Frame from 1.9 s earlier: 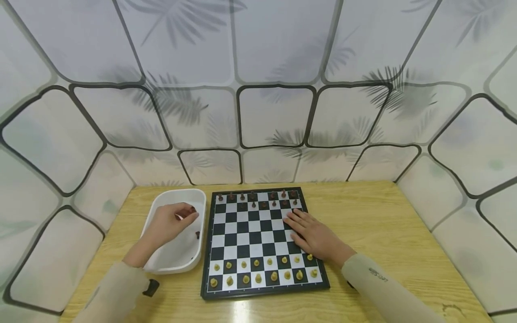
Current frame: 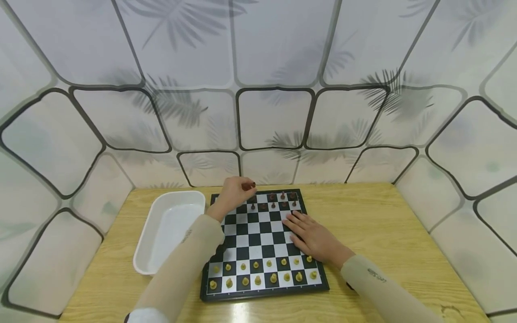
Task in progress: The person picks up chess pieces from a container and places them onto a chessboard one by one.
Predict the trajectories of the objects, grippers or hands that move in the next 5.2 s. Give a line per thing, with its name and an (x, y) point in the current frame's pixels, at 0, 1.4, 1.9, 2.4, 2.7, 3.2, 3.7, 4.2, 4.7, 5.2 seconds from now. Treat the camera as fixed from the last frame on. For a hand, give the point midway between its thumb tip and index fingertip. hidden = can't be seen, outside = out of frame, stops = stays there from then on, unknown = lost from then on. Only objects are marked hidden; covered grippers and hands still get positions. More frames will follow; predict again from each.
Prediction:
tall dark brown chess piece: (253, 185) (262, 193) stops
left hand: (256, 188) (264, 196) (264, 196) (265, 197) (262, 195) (237, 183) (213, 189) (196, 211) (199, 232) (199, 242)

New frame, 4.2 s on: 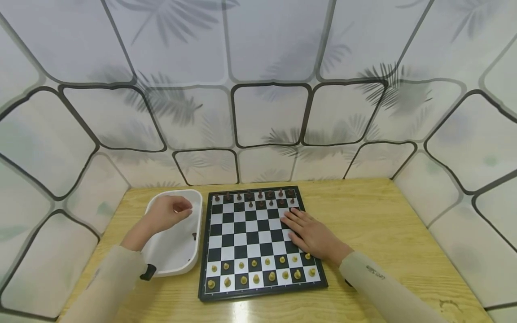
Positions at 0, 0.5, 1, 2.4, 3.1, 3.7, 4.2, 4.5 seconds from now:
dark brown pawn: (194, 235) (194, 235) (193, 236) hidden hidden (228, 200) stops
left hand: (192, 210) (197, 232) (196, 241) (189, 209) (216, 196) (229, 200) stops

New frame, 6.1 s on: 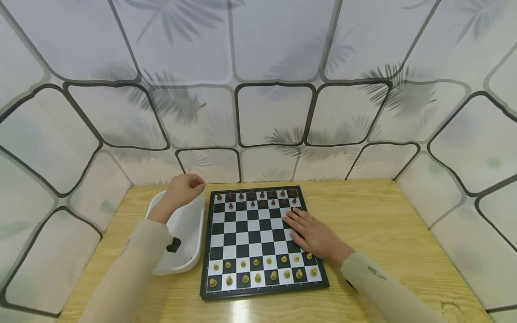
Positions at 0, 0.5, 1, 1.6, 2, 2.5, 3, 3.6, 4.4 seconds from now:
dark brown pawn: (191, 257) (191, 257) (191, 257) (192, 253) (193, 251) (194, 248) (191, 232) (191, 219) (202, 204)
left hand: (206, 186) (195, 215) (190, 254) (186, 262) (191, 260) (195, 251) (190, 234) (191, 221) (201, 205)

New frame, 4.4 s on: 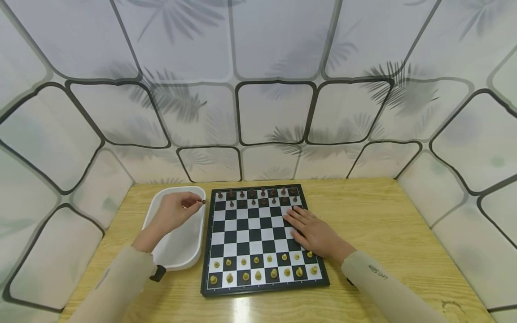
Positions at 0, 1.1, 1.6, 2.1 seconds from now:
dark brown pawn: (203, 202) (217, 200) (218, 204) hidden
left hand: (202, 203) (216, 200) (217, 203) unknown

